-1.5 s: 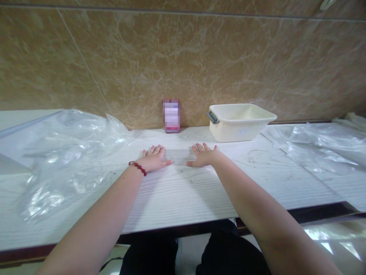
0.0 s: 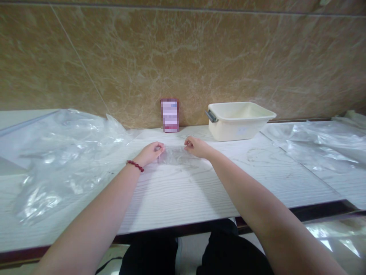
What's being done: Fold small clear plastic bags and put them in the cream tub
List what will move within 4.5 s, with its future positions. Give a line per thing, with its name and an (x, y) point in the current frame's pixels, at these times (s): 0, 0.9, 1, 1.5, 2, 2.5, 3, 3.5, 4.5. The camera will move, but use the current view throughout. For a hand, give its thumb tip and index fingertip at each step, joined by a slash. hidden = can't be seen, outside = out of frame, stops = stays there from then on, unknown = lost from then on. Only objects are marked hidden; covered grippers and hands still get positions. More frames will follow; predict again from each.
small clear plastic bag: (175, 155) (175, 148) (175, 146) (177, 143) (182, 147) (178, 149) (179, 151) (178, 148) (182, 138)
left hand: (165, 148)/(164, 149) (164, 141)/(166, 141) (161, 139)/(164, 139) (168, 142)/(171, 138) (179, 159)/(181, 143) (167, 139)/(174, 136) (173, 141)/(177, 138) (168, 138)/(174, 134) (163, 137)/(168, 133)
right hand: (186, 148)/(185, 145) (184, 139)/(183, 142) (186, 137)/(184, 140) (186, 131)/(177, 140) (185, 141)/(181, 137) (181, 148)/(176, 142) (178, 151)/(172, 143) (181, 142)/(174, 139) (188, 132)/(181, 129)

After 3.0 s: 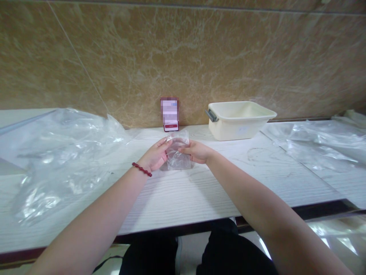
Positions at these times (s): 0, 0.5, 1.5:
small clear plastic bag: (179, 150) (179, 147) (183, 137)
left hand: (173, 141)/(177, 137) (168, 137)/(174, 134) (163, 137)/(168, 132)
right hand: (178, 151)/(172, 143) (181, 142)/(175, 139) (188, 132)/(181, 128)

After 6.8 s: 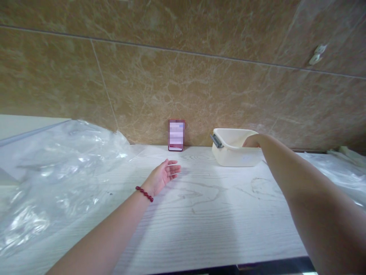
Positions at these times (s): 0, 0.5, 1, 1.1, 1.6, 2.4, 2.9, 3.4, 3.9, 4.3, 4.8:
small clear plastic bag: hidden hidden hidden hidden hidden (98, 162) (97, 159) (100, 157) (139, 164) (172, 179) (176, 194)
left hand: (170, 161)/(177, 162) (167, 160)/(175, 162) (168, 160)/(176, 162) (168, 160)/(175, 162) (167, 161)/(172, 162) (123, 151)/(126, 141) (118, 142)/(121, 144) (118, 124)/(114, 124) (152, 140)/(150, 143) (166, 152)/(161, 156) (164, 178)/(162, 176)

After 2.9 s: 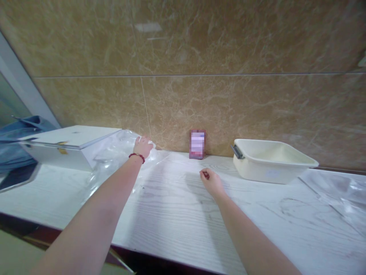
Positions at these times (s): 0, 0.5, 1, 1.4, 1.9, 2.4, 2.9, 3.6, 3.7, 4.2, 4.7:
small clear plastic bag: (136, 159) (139, 157) (166, 165) (192, 181) (194, 194) (194, 197) (196, 186) (202, 194) (198, 194) (182, 190) (169, 216)
left hand: (151, 147)/(152, 149) (152, 133)/(150, 133) (177, 146)/(175, 149) (188, 157)/(183, 160) (185, 179)/(183, 177) (177, 187)/(176, 182) (180, 168)/(177, 163) (186, 195)/(184, 173) (189, 180)/(189, 170) (178, 161)/(181, 163) (180, 177)/(182, 175)
right hand: (201, 174)/(200, 174) (200, 173)/(199, 174) (202, 169)/(205, 162) (204, 167)/(203, 167) (204, 165)/(203, 165) (214, 170)/(209, 167) (216, 162)/(217, 156) (214, 162)/(214, 164) (213, 163)/(212, 165) (203, 185)/(203, 173) (183, 186)/(192, 175)

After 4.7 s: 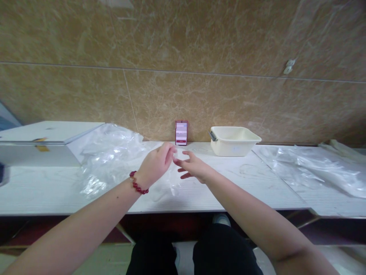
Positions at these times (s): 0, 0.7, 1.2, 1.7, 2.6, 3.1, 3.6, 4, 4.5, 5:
small clear plastic bag: (168, 176) (164, 175) (178, 157) (184, 132) (180, 159) (183, 161) (184, 160) (186, 162) (185, 162) (184, 161)
left hand: (173, 151)/(174, 151) (161, 138)/(162, 142) (170, 130)/(169, 133) (175, 116)/(176, 116) (180, 171)/(182, 172) (180, 175)/(181, 177) (176, 169)/(178, 171) (178, 172)/(178, 174) (177, 167)/(179, 169) (176, 166)/(178, 171)
right hand: (175, 158)/(180, 154) (188, 165)/(193, 146) (188, 132)/(185, 132) unknown

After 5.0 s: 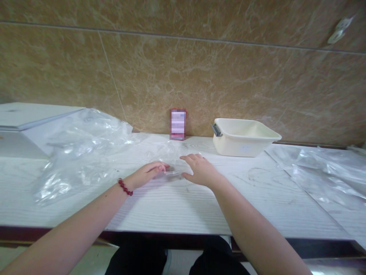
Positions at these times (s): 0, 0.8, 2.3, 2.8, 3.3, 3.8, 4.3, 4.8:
small clear plastic bag: (175, 160) (175, 161) (175, 160) (175, 161) (172, 163) (174, 163) (173, 169) (182, 169)
left hand: (163, 167)/(167, 173) (165, 167)/(165, 169) (164, 167)/(165, 169) (163, 166)/(164, 166) (163, 164)/(164, 164) (177, 174)/(184, 163) (172, 177)/(178, 167) (187, 190)/(189, 167)
right hand: (184, 174)/(181, 158) (189, 166)/(182, 165) (192, 164)/(183, 161) (190, 162)/(184, 159) (190, 170)/(178, 164) (187, 177)/(180, 175) (196, 184)/(183, 183) (203, 163)/(207, 162)

